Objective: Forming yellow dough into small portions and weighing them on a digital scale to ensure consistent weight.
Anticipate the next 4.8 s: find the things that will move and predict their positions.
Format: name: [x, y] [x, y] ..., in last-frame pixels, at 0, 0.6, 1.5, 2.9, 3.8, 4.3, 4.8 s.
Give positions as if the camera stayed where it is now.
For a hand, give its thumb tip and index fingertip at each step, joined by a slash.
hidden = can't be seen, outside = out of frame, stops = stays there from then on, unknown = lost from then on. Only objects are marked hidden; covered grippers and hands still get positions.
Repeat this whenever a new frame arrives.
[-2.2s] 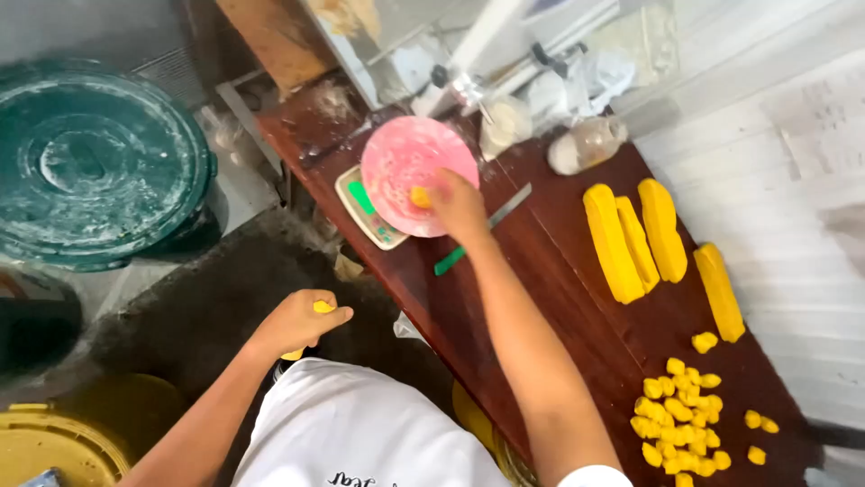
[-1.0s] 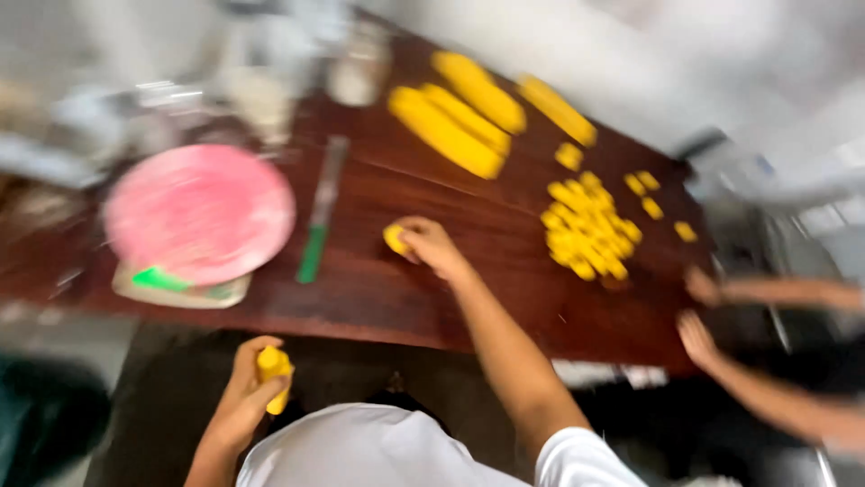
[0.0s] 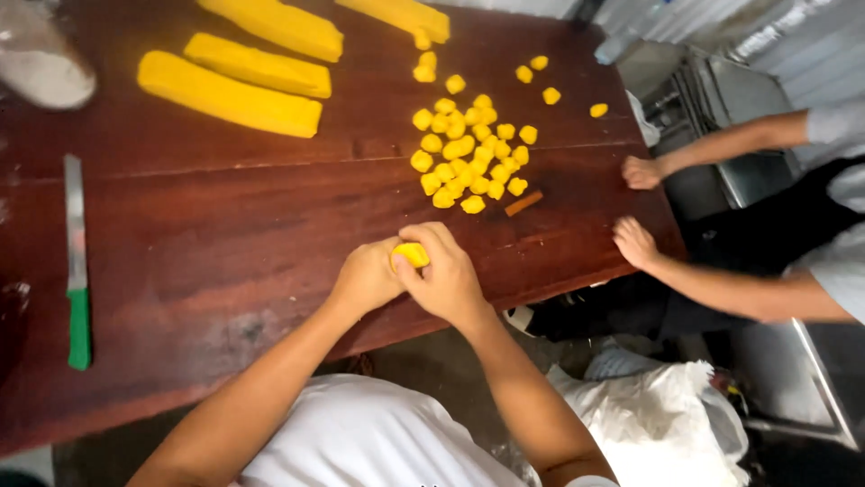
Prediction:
short yellow dough roll: [406, 256] [384, 260] [378, 249] [369, 236] [376, 259] [355, 253] [377, 253]
left hand: [413, 262]/[409, 258] [381, 264]/[366, 268] [383, 255]/[380, 257] [364, 265]/[379, 191] [376, 245]/[367, 263] [342, 266]/[362, 233] [380, 270]/[369, 253]
right hand: [394, 261]/[399, 235] [386, 248]/[388, 256] [369, 247]/[373, 226] [370, 245]/[387, 204] [381, 239]/[382, 245] [382, 235]/[424, 195] [375, 246]/[376, 237]

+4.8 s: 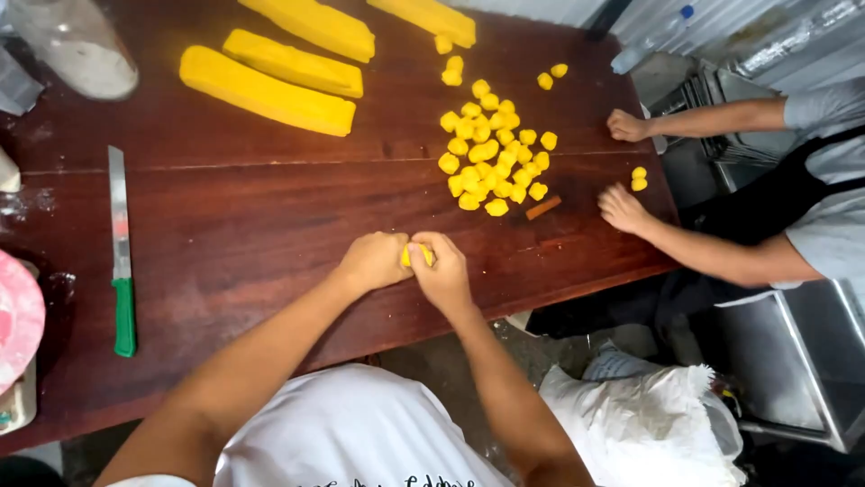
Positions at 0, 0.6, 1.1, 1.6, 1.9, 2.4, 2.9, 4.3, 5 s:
short yellow dough roll: [409, 256] [438, 258] [335, 341] [207, 444] outside outside outside [184, 457] [269, 199]
small yellow dough piece: hidden hidden [423, 302] [196, 311] outside outside outside [382, 254] hidden
left hand: [410, 271]/[398, 254] [436, 259]/[420, 264] [403, 288]/[392, 289] [229, 430]/[229, 442] outside outside outside [203, 448]/[201, 460] [270, 206]/[269, 192]
right hand: [411, 249]/[412, 240] [439, 243]/[439, 242] [416, 297]/[425, 303] [206, 321]/[185, 301] outside outside outside [386, 245]/[380, 240] [384, 232]/[380, 222]

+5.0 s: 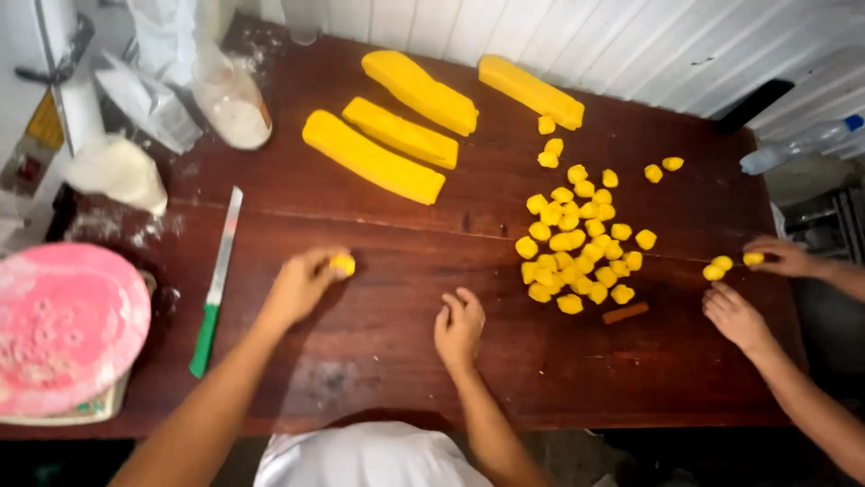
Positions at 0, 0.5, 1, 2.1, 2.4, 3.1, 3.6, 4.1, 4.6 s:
long yellow dough strip: [401, 133] [401, 133] [401, 133] [414, 295] [378, 348] [390, 282] [370, 337] [376, 269] [379, 328]
left hand: [340, 273]/[344, 257] [363, 110]/[369, 105] [374, 102]/[351, 78] [393, 316]/[411, 271] [344, 361]/[343, 320] [396, 258]/[391, 224] [344, 391]/[348, 347] [361, 231]/[356, 200] [299, 311]/[299, 284]
right hand: [444, 309]/[442, 299] [444, 304]/[445, 295] [442, 300]/[448, 287] [416, 332]/[466, 294] [422, 371]/[410, 347] [404, 254]/[431, 222] [371, 400]/[384, 357] [385, 248]/[408, 220] [497, 337]/[506, 324]

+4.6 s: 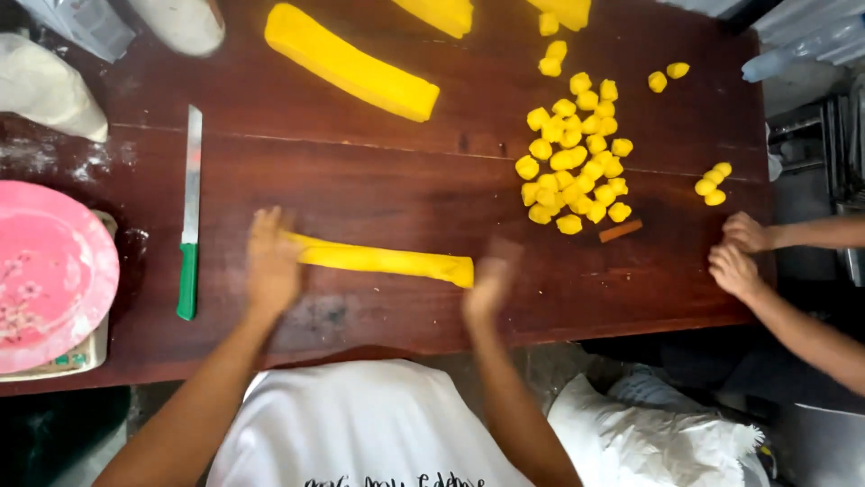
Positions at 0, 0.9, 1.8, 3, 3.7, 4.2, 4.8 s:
long yellow dough strip: [377, 260] [368, 204] [365, 228] [364, 252] [384, 280] [398, 305] [397, 306]
left hand: [289, 247]/[285, 217] [433, 183]/[423, 144] [372, 222]/[364, 170] [280, 263]/[279, 216] [340, 255]/[330, 220] [327, 322]/[327, 285] [375, 328]/[367, 291]
right hand: [498, 261]/[506, 248] [438, 181]/[457, 147] [391, 235]/[397, 192] [385, 276]/[387, 239] [403, 282]/[411, 239] [427, 319]/[427, 289] [489, 336]/[519, 298]

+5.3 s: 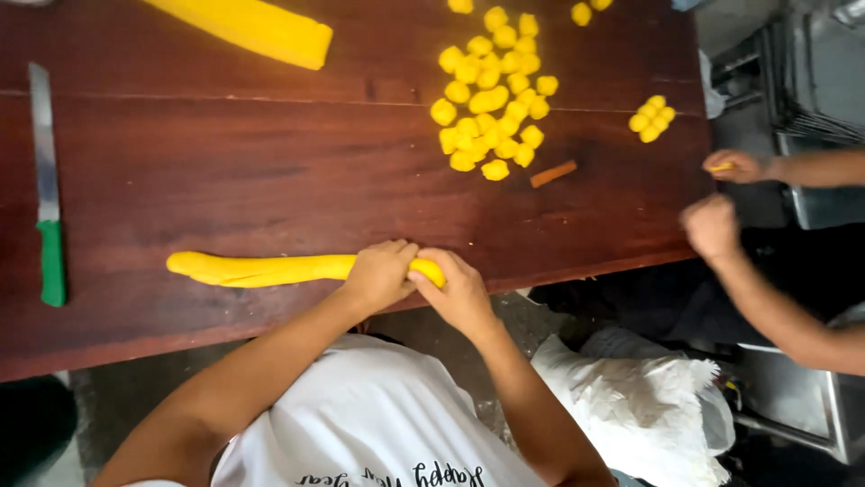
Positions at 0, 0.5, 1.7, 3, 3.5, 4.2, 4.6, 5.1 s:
small yellow dough piece: hidden hidden [273, 252] outside outside [47, 371] outside outside
left hand: [418, 287]/[414, 257] [419, 251]/[413, 258] [286, 266]/[269, 238] outside outside outside/[30, 389] outside outside
right hand: [412, 281]/[419, 256] [410, 245]/[417, 220] [344, 272]/[333, 236] [253, 356]/[253, 332] [154, 382]/[171, 334] outside outside outside

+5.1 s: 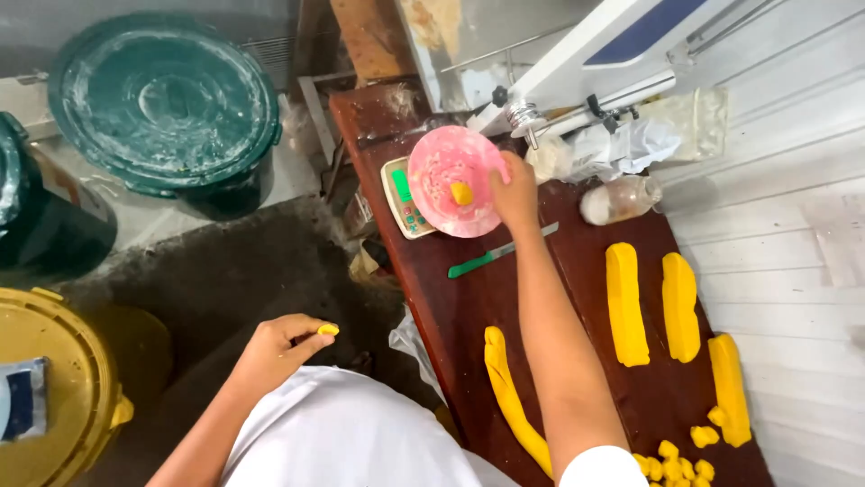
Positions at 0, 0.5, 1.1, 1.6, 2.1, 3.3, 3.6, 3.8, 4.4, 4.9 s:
long yellow dough strip: [514, 413] [514, 413] [514, 413] [519, 407] [525, 418] [532, 424] [538, 428] [534, 426] [532, 406] [515, 404]
small yellow dough piece: [461, 193] [461, 193] [470, 224] outside outside hidden hidden hidden hidden hidden
tiny yellow dough scrap: [328, 329] [315, 309] [399, 314] hidden hidden hidden hidden hidden hidden hidden
small yellow dough piece: hidden hidden hidden hidden hidden hidden hidden outside [604, 435] [470, 210]
left hand: [328, 343]/[330, 334] [324, 323]/[313, 318] [389, 322]/[400, 311] [567, 459]/[567, 455] outside outside/[556, 485] outside outside outside [392, 347]/[405, 328]
right hand: [491, 174]/[502, 155] [489, 189]/[498, 171] [459, 234]/[478, 213] outside outside outside outside outside [589, 443]/[609, 417] [474, 216]/[487, 197]

